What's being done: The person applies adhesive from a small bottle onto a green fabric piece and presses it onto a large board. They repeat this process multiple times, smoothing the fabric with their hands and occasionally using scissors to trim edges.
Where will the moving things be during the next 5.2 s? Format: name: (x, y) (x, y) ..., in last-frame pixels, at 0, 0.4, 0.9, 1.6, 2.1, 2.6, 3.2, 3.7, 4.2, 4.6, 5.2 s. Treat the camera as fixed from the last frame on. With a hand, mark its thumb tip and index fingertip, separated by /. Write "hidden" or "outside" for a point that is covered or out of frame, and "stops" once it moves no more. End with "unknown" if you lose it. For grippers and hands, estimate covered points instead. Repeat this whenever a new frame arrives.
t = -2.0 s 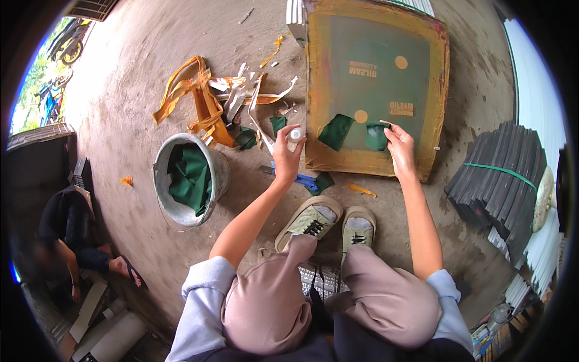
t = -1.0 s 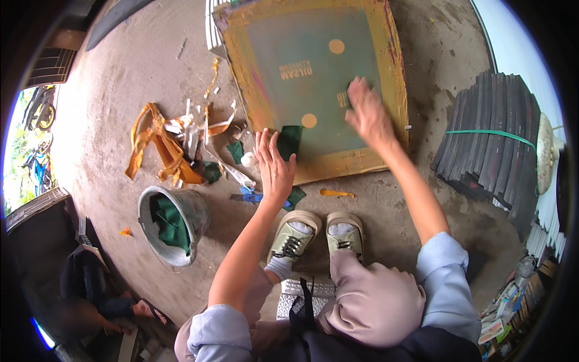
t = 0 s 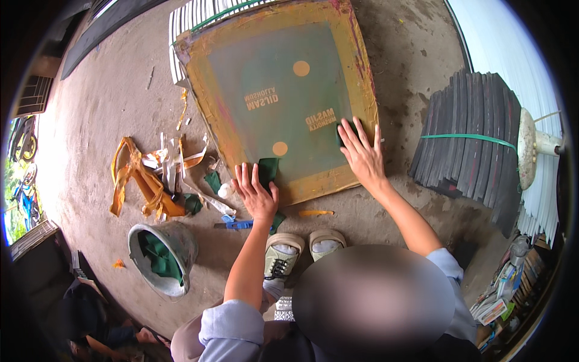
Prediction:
small green fabric piece: (343, 134) (346, 107) (326, 113) (349, 71) (333, 129) (352, 154) (363, 148) (334, 178) (352, 163) (363, 119) (355, 127)
right hand: (340, 141)/(337, 118) (332, 122)/(336, 99) (319, 143)/(309, 122) (328, 107)/(325, 81) (322, 157)/(321, 131) (343, 169)/(336, 149) (336, 169)/(345, 146) (325, 198)/(332, 173) (333, 181)/(343, 156) (336, 135)/(350, 109) (333, 139)/(340, 115)

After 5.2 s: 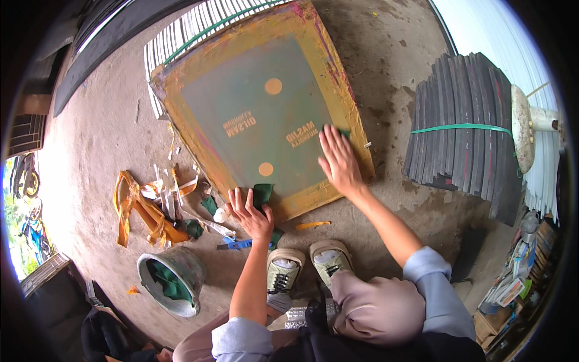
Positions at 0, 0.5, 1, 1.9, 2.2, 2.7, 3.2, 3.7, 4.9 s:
small green fabric piece: (340, 135) (338, 152) (338, 152) (338, 152) (340, 139) (294, 145) (305, 153) (340, 179) (250, 197)
small green fabric piece: (262, 194) (262, 194) (262, 194) (262, 194) (262, 194) (262, 194) (262, 194) (263, 196) (202, 238)
right hand: (318, 151)/(321, 126) (367, 143)/(375, 134) (367, 145)/(373, 141) (352, 156)/(355, 130) (314, 172)/(319, 139) (279, 174)/(277, 139) (294, 183)/(290, 153) (330, 205)/(330, 181) (266, 223)/(243, 209)

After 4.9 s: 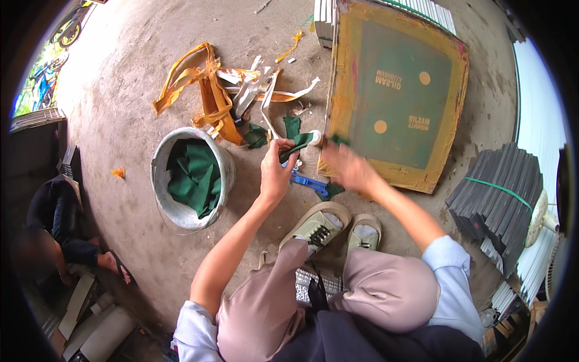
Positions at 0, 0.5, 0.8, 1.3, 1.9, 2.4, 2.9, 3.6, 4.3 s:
small green fabric piece: (337, 142) (348, 144) (360, 159) stops
small green fabric piece: (297, 145) (322, 130) (366, 142) (446, 115) (394, 119) (398, 139) (415, 129) (437, 122) (423, 127)
left hand: (296, 152)/(290, 144) (328, 135)/(317, 117) (361, 146)/(355, 126) (349, 123)/(350, 100) (348, 91)/(340, 72) (347, 92)/(341, 73) (348, 93)/(340, 75) (347, 92)/(342, 75) (342, 91)/(337, 75)
right hand: (334, 174)/(327, 148) (341, 171)/(336, 145) (379, 151)/(381, 136) (439, 124)/(443, 116) (378, 143)/(384, 120) (384, 162)/(388, 141) (400, 154)/(403, 135) (407, 141)/(421, 124) (400, 150)/(410, 130)

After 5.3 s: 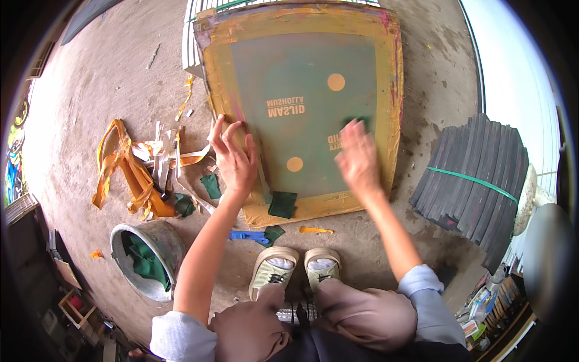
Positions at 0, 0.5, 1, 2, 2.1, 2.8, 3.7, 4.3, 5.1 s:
small white bottle: hidden hidden hidden hidden hidden (233, 185) (191, 192) stops
small green fabric piece: (282, 205) (282, 205) (282, 205) (282, 205) (282, 205) (282, 205) (282, 205) (303, 209) (266, 244)
small green fabric piece: (356, 125) (347, 89) (355, 42) (257, 10) (262, 2) (239, 96) (260, 205) (287, 203) (223, 209)
left hand: (248, 136)/(236, 122) (252, 138)/(238, 122) (257, 138)/(242, 122) (251, 136)/(231, 122) (251, 134)/(232, 121) (243, 188)/(233, 175) (228, 194)/(216, 177) (288, 207)/(289, 192) (221, 217)/(216, 212)
right hand: (336, 151)/(343, 124) (333, 122)/(337, 91) (346, 60)/(349, 37) (242, 60)/(241, 26) (247, 44)/(251, 10) (255, 108)/(239, 86) (286, 214)/(263, 206) (307, 208)/(295, 203) (272, 215)/(267, 205)

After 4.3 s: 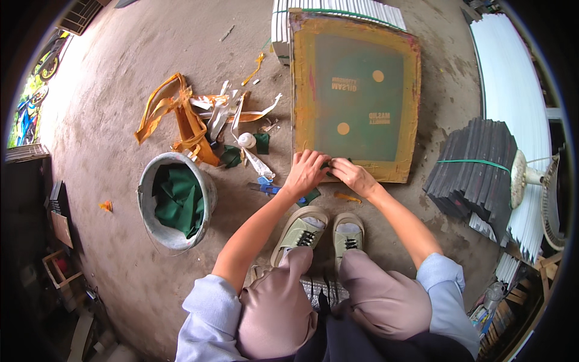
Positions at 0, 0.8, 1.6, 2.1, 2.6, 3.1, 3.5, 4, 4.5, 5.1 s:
screen-printing frame with green mesh and yellow border: (356, 98) (356, 98) (355, 103) (351, 100) (347, 101) (349, 101) (366, 104) (382, 116) (393, 137) (408, 153)
small green fabric piece: (344, 163) (322, 172) (368, 156) (342, 148) (351, 166) (350, 147) (410, 69) (440, 35) (475, 81) (476, 145)
small green fabric piece: (327, 164) (287, 142) hidden hidden hidden (285, 176) stops
left hand: (325, 170)/(330, 154) (280, 152)/(275, 149) (300, 161)/(299, 146) (297, 121)/(278, 113) (291, 123)/(273, 115) (291, 85)/(281, 95) (289, 107)/(288, 109) (296, 125)/(296, 118) (265, 24)/(272, 9) (271, 16)/(308, 15)
right hand: (341, 173)/(332, 167) (325, 155)/(322, 146) (347, 167)/(365, 153) (320, 169)/(326, 148) (334, 182)/(339, 163) (331, 170)/(334, 149) (373, 84)/(402, 64) (434, 40)/(439, 24) (459, 82)/(466, 64) (453, 137)/(464, 110)

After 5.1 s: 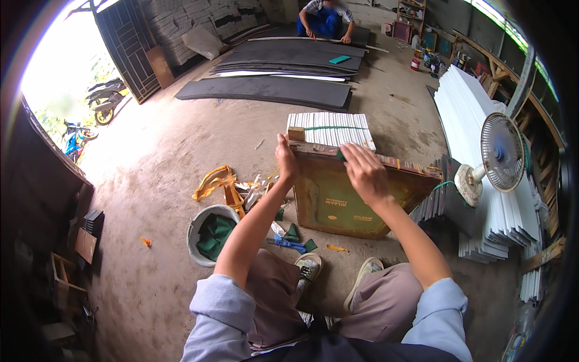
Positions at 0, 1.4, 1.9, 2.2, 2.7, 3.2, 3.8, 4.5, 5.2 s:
small green fabric piece: (342, 154) (322, 135) (309, 141) (347, 146) (341, 148) (414, 154) (424, 151) (430, 151) (318, 146)
left hand: (276, 134)/(292, 133) (282, 136)/(297, 139) (298, 133)/(294, 132) (295, 133)/(294, 131) (293, 135)/(292, 134) (292, 129)/(292, 128) (288, 128)/(291, 129) (295, 126)/(294, 126) (300, 130)/(297, 129)
right hand: (348, 162)/(343, 147) (330, 139)/(326, 133) (323, 157)/(312, 143) (360, 157)/(357, 143) (361, 160)/(345, 145) (421, 163)/(426, 159) (414, 169)/(415, 150) (421, 160)/(420, 151) (327, 165)/(316, 148)

